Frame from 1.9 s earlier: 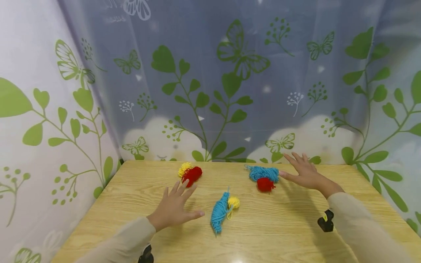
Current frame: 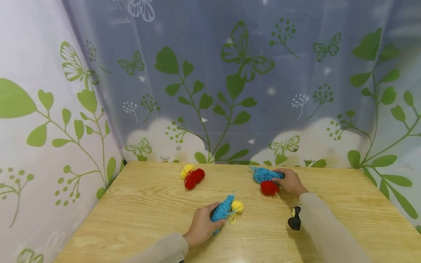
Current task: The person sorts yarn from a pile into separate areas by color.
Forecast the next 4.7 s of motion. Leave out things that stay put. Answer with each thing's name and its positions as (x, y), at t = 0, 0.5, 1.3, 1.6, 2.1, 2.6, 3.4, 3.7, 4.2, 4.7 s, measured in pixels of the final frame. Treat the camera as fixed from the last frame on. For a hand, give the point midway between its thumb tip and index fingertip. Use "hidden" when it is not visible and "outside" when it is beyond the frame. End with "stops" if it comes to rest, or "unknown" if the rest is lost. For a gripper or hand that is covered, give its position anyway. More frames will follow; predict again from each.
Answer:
slim tapered blue yarn skein: (222, 210) (220, 206) (199, 197) (181, 197) (154, 207) (153, 211) stops
thick loose blue yarn bundle: (267, 175) (267, 175) (268, 174) (267, 174) (268, 174) (269, 174) (260, 165) (243, 167) (207, 184) (186, 199)
left hand: (222, 207) (219, 202) (200, 194) (182, 194) (156, 203) (154, 208) stops
right hand: (269, 173) (270, 174) (271, 174) (271, 174) (272, 174) (272, 173) (264, 164) (247, 167) (214, 182) (193, 197)

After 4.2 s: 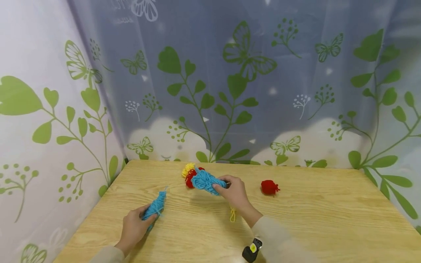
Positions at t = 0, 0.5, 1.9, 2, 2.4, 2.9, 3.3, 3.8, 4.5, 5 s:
thick loose blue yarn bundle: (208, 183) (187, 199) (170, 214) (169, 215) (167, 216) (167, 216) (169, 217) (171, 213) stops
right hand: (215, 180) (194, 195) (174, 209) (172, 210) (169, 212) (172, 211) (177, 208) (200, 190) (250, 173) (265, 180)

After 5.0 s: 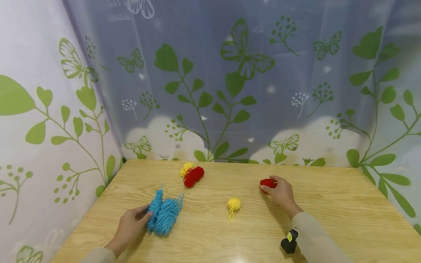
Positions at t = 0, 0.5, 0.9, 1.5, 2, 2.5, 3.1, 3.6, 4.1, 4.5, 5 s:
oblong red yarn skein: (194, 177) (194, 177) (194, 177) (194, 177) (194, 176) (196, 177) (198, 172) (225, 165) (248, 170) (255, 174) (258, 177)
left hand: (154, 205) (154, 201) (162, 179) (188, 172) (193, 175) (194, 176) (196, 170) (222, 164) (244, 169) (250, 174) (253, 179)

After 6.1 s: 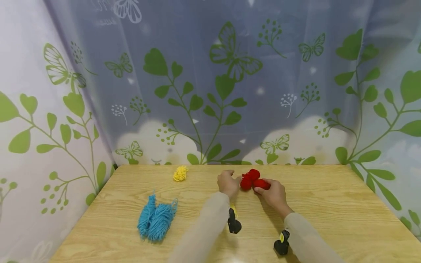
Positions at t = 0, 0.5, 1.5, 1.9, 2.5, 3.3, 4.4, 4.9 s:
left hand: (236, 171) (213, 164) (183, 168) (184, 169) (183, 172) (183, 172) (183, 173) (187, 170)
right hand: (258, 181) (258, 181) (258, 181) (258, 181) (258, 181) (252, 179) (225, 204) (224, 204)

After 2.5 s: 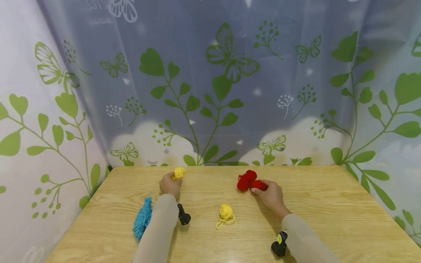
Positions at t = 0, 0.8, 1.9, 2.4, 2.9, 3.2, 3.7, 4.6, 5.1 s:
loose yellow yarn bundle: (178, 172) (179, 173) (180, 173) (183, 174) (198, 176) (208, 191) (218, 201) stops
left hand: (180, 173) (179, 173) (180, 174) (183, 171) (197, 175) (206, 187) (215, 200) stops
right hand: (255, 182) (249, 180) (222, 205) (222, 206) (222, 206) (221, 206) (222, 205) stops

